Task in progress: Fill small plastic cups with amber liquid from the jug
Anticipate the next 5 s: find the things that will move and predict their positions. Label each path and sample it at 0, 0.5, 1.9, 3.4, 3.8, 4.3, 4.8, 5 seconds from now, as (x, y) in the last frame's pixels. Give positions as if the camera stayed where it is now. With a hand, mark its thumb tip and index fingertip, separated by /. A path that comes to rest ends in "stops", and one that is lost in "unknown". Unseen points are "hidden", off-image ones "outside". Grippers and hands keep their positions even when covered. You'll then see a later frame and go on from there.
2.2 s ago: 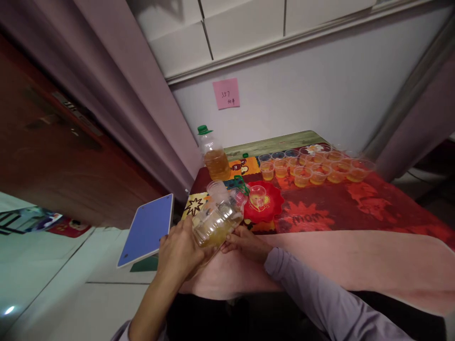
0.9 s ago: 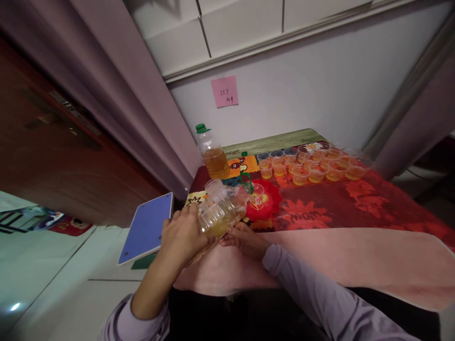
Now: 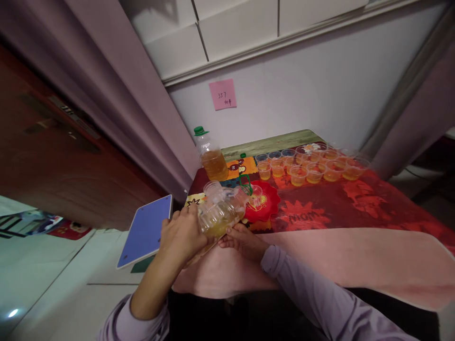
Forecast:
open clear plastic jug with green handle: (216, 217) (217, 215) (216, 216) (217, 217) (216, 217) (217, 216) (197, 221) (193, 225)
left hand: (208, 233)/(198, 213) (210, 235)/(198, 210) (210, 234)/(196, 208) (211, 235)/(197, 209) (210, 234)/(196, 210) (212, 235)/(196, 206) (204, 238)/(186, 227) (205, 239)/(187, 230)
right hand: (225, 230)/(219, 231) (225, 229)/(219, 229) (225, 229)/(220, 231) (226, 230)/(220, 232) (224, 230)/(220, 232) (226, 229)/(222, 229) (227, 227)/(223, 219) (221, 238)/(221, 237)

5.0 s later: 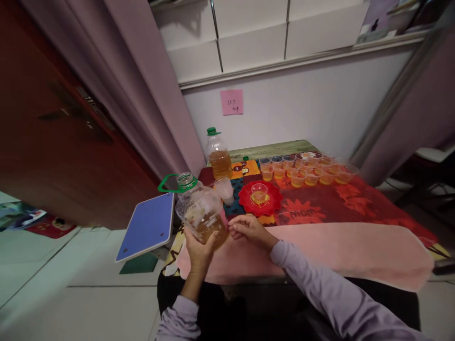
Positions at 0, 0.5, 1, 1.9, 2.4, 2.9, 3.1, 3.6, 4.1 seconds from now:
small clear plastic cup: (259, 194) (259, 192) (258, 192) (291, 175) (282, 178) stops
left hand: (215, 227)/(196, 220) (224, 229)/(211, 219) unknown
right hand: (232, 225)/(229, 226) (255, 193)/(259, 178) (254, 195)/(258, 183) (278, 177)/(283, 167) (275, 183)/(279, 177) (278, 196)/(276, 195) (275, 197)/(275, 194) (226, 190)/(222, 185) (225, 184)/(224, 184)

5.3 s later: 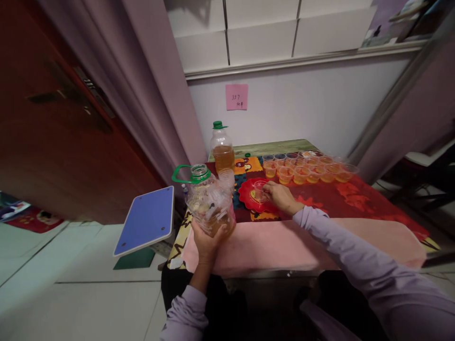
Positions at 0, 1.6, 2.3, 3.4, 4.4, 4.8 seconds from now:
open clear plastic jug with green handle: (210, 205) (209, 207) (221, 210) (224, 205) stops
left hand: (225, 224)/(202, 213) (224, 222)/(202, 213) (215, 230)/(202, 204) (217, 218)/(209, 197) (221, 214)/(210, 195) (221, 215)/(212, 194)
right hand: (264, 191)/(263, 195) (241, 206)/(240, 200) (233, 218)/(229, 206) (238, 208)/(230, 209) stops

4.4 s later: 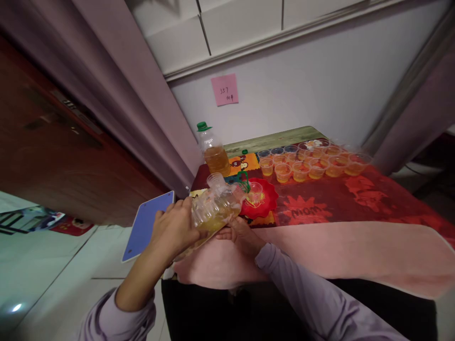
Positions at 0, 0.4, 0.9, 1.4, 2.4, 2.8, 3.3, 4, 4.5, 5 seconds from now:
open clear plastic jug with green handle: (210, 213) (210, 213) (210, 213) (210, 213) (211, 212) (211, 212) (210, 213) (187, 221) (189, 221) hidden
left hand: (203, 229)/(193, 207) (203, 230)/(195, 206) (204, 230)/(195, 205) (203, 230)/(194, 207) (203, 231)/(194, 204) (204, 231)/(194, 207) (203, 232)/(193, 207) (203, 234)/(183, 225) (205, 236)/(183, 227) unknown
right hand: (226, 216)/(220, 216) (225, 215)/(219, 216) (225, 216)/(220, 217) (225, 216)/(219, 216) (226, 215)/(220, 217) (226, 216)/(220, 216) (224, 218)/(219, 216) (237, 217)/(237, 209) (251, 196)/(258, 177) (248, 200)/(255, 185)

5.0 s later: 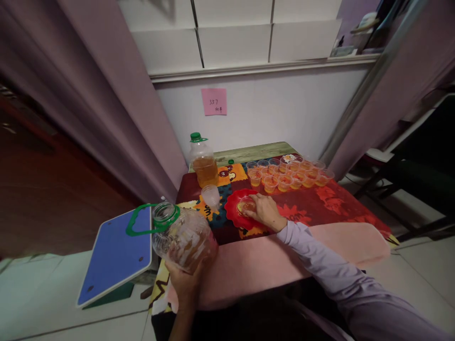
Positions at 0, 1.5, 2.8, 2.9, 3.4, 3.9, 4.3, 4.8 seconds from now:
small clear plastic cup: (247, 206) (248, 212) (256, 186) stops
small clear plastic cup: hidden hidden hidden hidden (209, 198) (209, 195) (233, 196) (246, 214)
right hand: (244, 211)/(248, 197) (247, 218)/(248, 203) (252, 187)/(261, 175) (251, 187)/(261, 174) (214, 201)/(208, 195) (213, 200)/(212, 200) (239, 194)/(238, 196) (251, 216)/(246, 209)

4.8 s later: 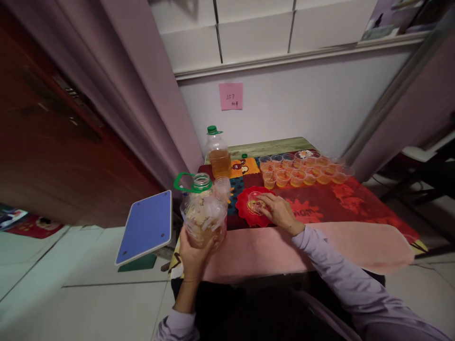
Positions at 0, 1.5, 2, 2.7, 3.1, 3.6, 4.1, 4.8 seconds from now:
open clear plastic jug with green handle: (204, 214) (217, 219) stops
left hand: (215, 234)/(190, 222) (205, 236)/(198, 209) (205, 236)/(197, 208) (205, 234)/(198, 207) stops
right hand: (259, 206)/(255, 199) (242, 230)/(238, 212) (243, 229)/(238, 212) (244, 226)/(238, 212) stops

